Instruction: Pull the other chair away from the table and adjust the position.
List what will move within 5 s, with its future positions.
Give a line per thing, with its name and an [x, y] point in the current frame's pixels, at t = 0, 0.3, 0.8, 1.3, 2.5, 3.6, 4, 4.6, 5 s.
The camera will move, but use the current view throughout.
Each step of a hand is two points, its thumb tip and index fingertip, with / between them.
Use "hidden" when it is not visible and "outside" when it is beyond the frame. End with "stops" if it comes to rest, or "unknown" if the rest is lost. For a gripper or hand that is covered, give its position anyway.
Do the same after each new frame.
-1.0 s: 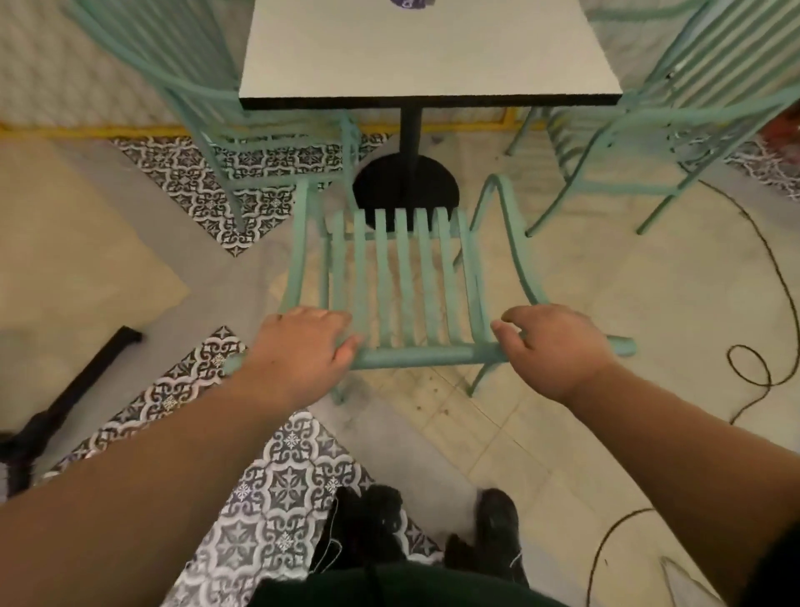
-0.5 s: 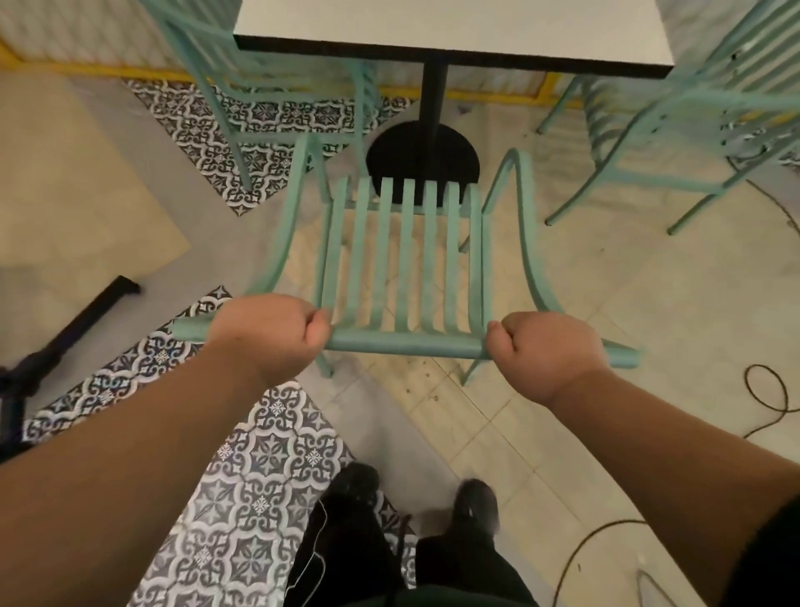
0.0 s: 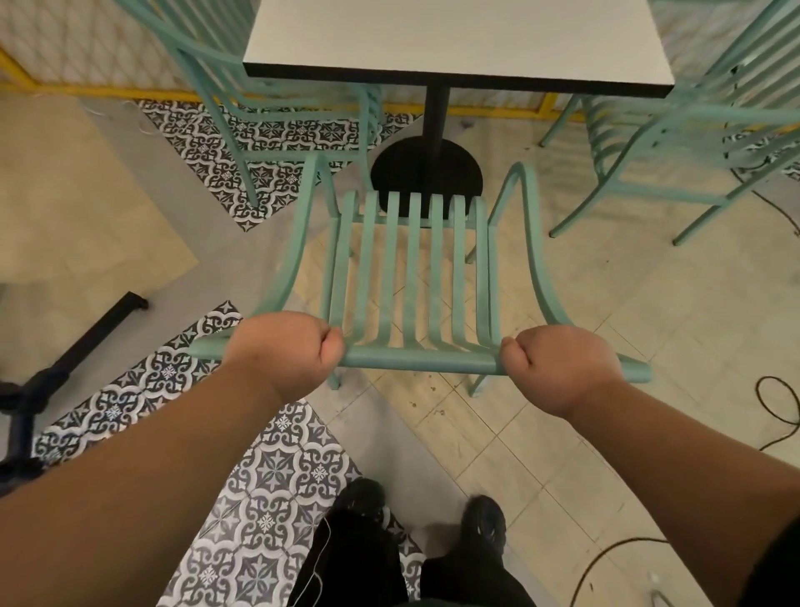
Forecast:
mint green slatted armchair: [410, 294] [415, 277] [422, 249] [423, 224] [427, 202] [486, 218] stops
left hand: [335, 322]/[312, 352] [345, 299]/[321, 328] [366, 241]/[340, 271] [373, 194]/[349, 225] [368, 162]/[353, 180] [669, 69]/[656, 41] outside outside outside
right hand: [509, 331]/[527, 369] [513, 314]/[531, 346] [522, 256]/[540, 286] [523, 208]/[542, 238] [508, 175]/[520, 186] outside outside outside outside

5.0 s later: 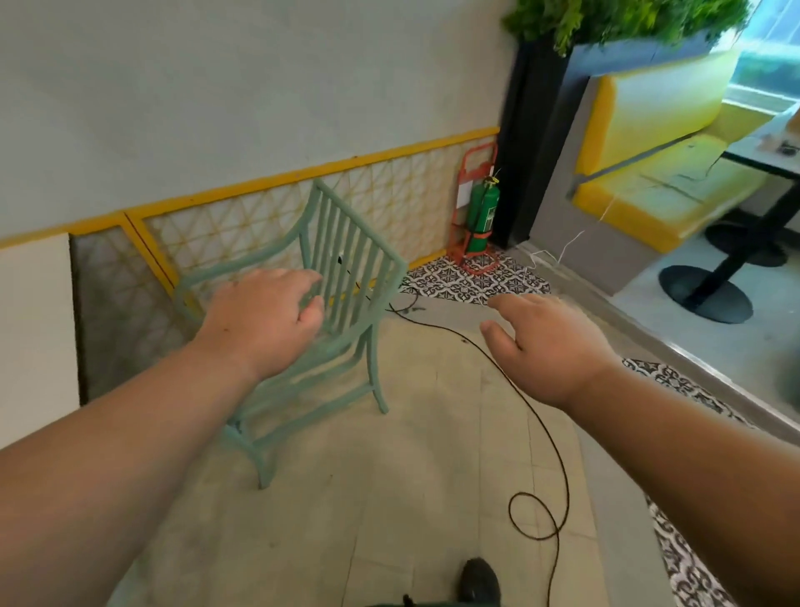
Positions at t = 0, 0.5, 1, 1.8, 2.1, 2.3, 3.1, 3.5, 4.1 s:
mint green slatted armchair: [322, 328] [322, 328] [322, 328] [322, 328] [307, 324] [300, 324] [281, 316] [254, 313] [222, 300]
left hand: [317, 297]/[315, 278] [330, 210]/[318, 202] [320, 167]/[303, 164] [328, 197]/[306, 207] [355, 210]/[335, 224] [364, 216]/[351, 234] [343, 227]/[352, 251] [306, 234]/[312, 263] [263, 241]/[271, 269]
right hand: [487, 320]/[493, 307] [436, 195]/[443, 206] [399, 151]/[392, 153] [345, 171]/[334, 177] [339, 178]/[335, 185] [338, 191]/[338, 197] [306, 215]/[317, 212] [268, 221]/[280, 218] [227, 226]/[238, 226]

